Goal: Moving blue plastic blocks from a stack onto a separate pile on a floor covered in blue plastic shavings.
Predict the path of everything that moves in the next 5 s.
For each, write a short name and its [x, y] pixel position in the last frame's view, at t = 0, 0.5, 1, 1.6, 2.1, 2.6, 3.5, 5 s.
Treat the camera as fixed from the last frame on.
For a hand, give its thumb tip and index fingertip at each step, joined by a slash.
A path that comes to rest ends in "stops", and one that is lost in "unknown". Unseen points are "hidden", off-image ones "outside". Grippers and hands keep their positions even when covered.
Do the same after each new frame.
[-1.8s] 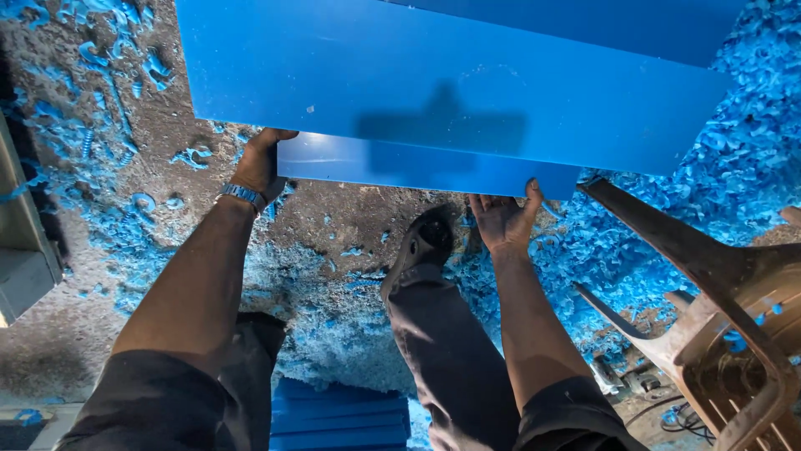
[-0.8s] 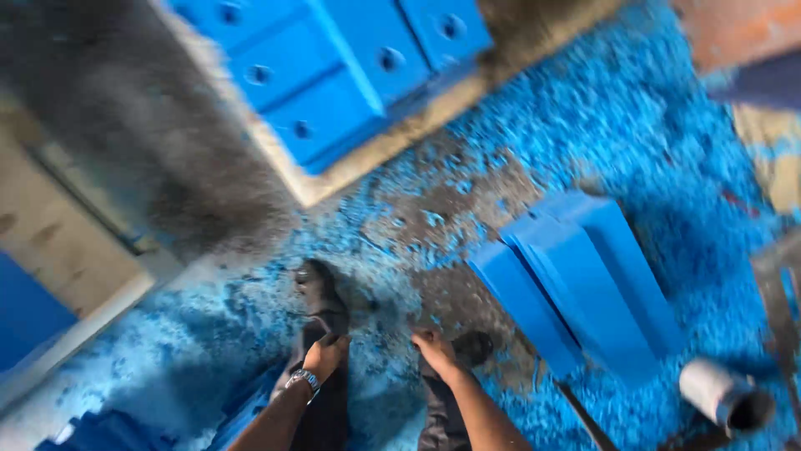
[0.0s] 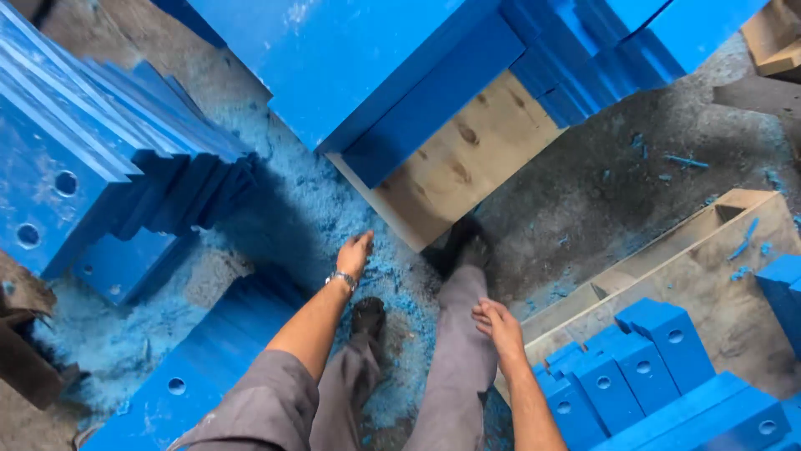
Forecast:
bunch of blue plastic blocks: [432, 103] [459, 124] [460, 130] [465, 138] [436, 184] [439, 198] [421, 256] outside
left hand: [372, 232]/[372, 239] [352, 183]/[366, 178] [369, 198]/[366, 195] [402, 196]/[385, 191] [353, 237]/[366, 240] [358, 249]/[381, 247] [329, 276]/[344, 279] [469, 423]/[453, 407]
right hand: [488, 309]/[481, 305] [470, 213]/[466, 216] [465, 170]/[456, 178] [453, 175]/[432, 179] [494, 158]/[488, 159] [477, 90]/[475, 97] [497, 166]/[493, 183] outside

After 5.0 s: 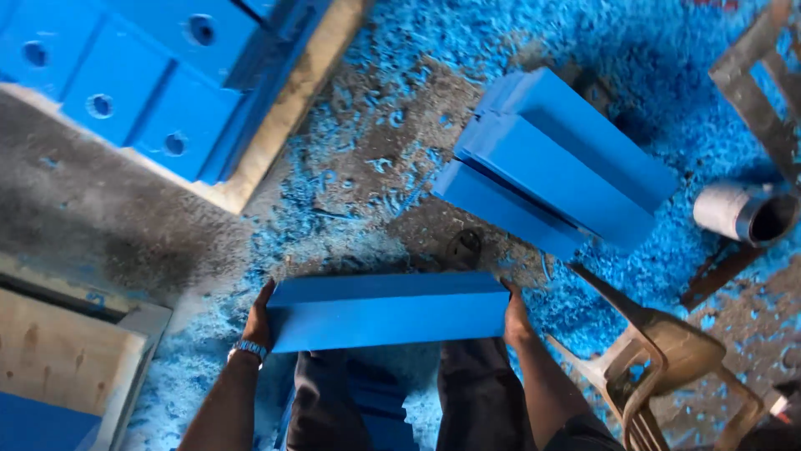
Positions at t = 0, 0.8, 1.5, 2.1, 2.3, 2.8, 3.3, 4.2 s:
bunch of blue plastic blocks: [388, 312] [520, 221] [518, 211] stops
left hand: [266, 284]/[282, 281] [463, 143]/[459, 154] [413, 203]/[411, 184] [203, 339]/[221, 333] [114, 423]/[138, 409] outside outside outside
right hand: [506, 278]/[487, 283] [601, 242]/[578, 240] [571, 272]/[554, 274] [308, 263]/[315, 264] [193, 290]/[212, 285] [72, 362]/[105, 348] outside/[29, 356] outside

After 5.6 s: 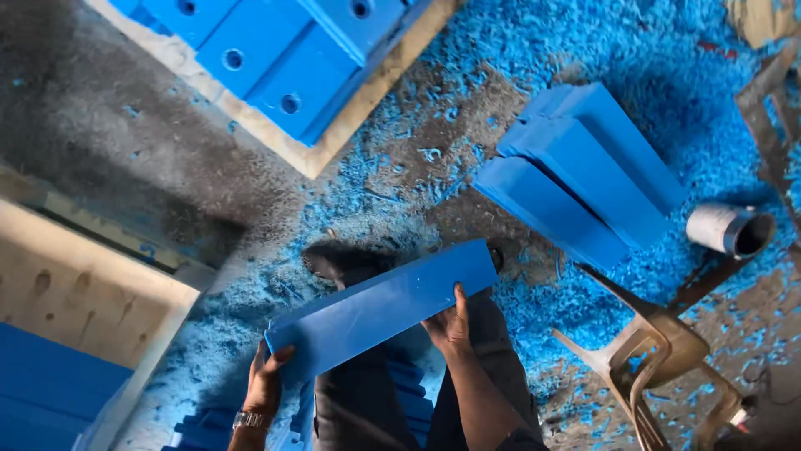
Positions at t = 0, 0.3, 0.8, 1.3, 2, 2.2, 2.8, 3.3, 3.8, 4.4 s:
bunch of blue plastic blocks: [382, 311] [465, 291] [564, 253] [560, 225] [561, 226] [572, 224] stops
left hand: [286, 350]/[286, 330] [402, 295]/[389, 276] [546, 218]/[524, 201] [556, 179]/[533, 169] [557, 183]/[543, 167] [560, 191]/[542, 172] [550, 196]/[534, 182] [560, 196]/[542, 174] [561, 196]/[537, 176] [487, 239]/[471, 237]
right hand: [460, 286]/[437, 280] [544, 291]/[518, 280] [639, 279]/[613, 259] [638, 257]/[611, 242] [598, 250]/[622, 237] [606, 235]/[648, 202] [648, 178]/[689, 143] [637, 179]/[669, 137] [640, 184]/[665, 155] [572, 236]/[603, 199]

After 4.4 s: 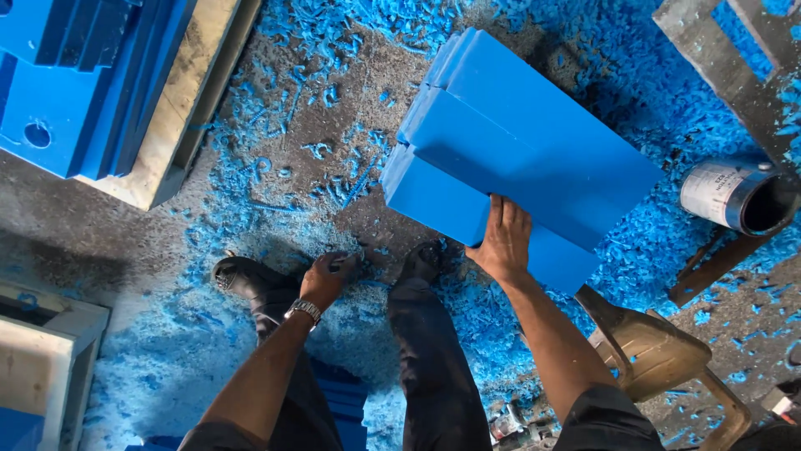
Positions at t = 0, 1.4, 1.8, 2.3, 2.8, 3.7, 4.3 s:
left hand: [352, 258]/[342, 253] [345, 311]/[345, 307] [237, 324]/[247, 319] outside/[63, 433] outside outside outside
right hand: [465, 245]/[496, 190] [497, 164]/[533, 106] [361, 310]/[370, 291] outside/[15, 311] outside outside outside

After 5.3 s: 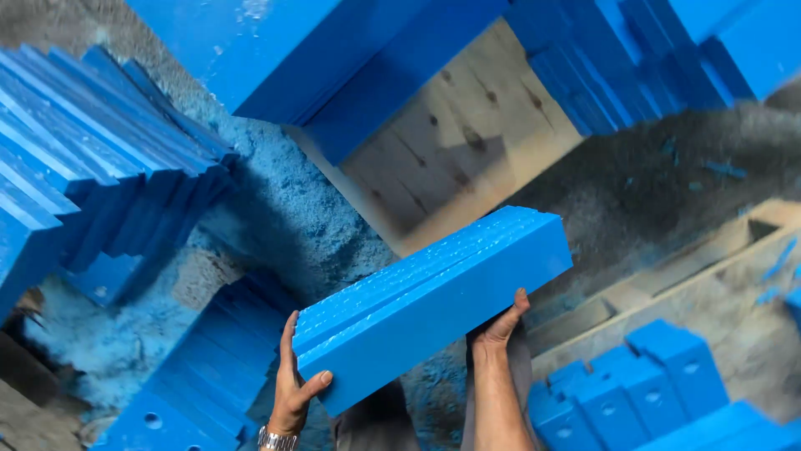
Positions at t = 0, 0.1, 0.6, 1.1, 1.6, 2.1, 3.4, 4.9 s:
bunch of blue plastic blocks: [432, 309] [426, 342] outside outside outside outside outside outside
left hand: [329, 373]/[295, 313] [326, 404]/[295, 329] outside/[422, 413] outside outside outside [415, 448]/[412, 432] [215, 117]/[220, 110]
right hand: [521, 289]/[500, 265] [524, 344]/[504, 312] outside outside outside outside outside [375, 109]/[364, 124]

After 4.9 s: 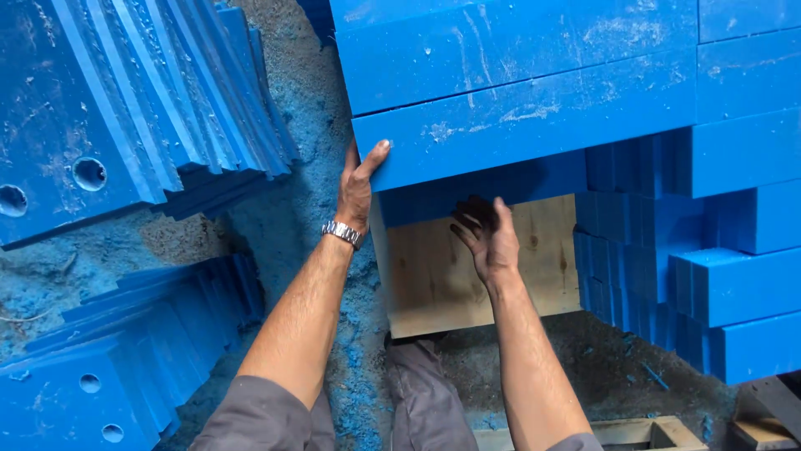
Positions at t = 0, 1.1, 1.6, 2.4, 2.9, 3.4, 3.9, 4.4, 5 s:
bunch of scuffed blue plastic blocks: [526, 119] [524, 172] [448, 329] outside outside outside outside stops
left hand: [384, 143]/[370, 122] [389, 247]/[381, 219] [319, 383]/[304, 322] outside outside outside outside outside outside
right hand: [501, 200]/[471, 196] [554, 178]/[549, 169] [572, 306]/[542, 277] outside outside outside outside outside outside

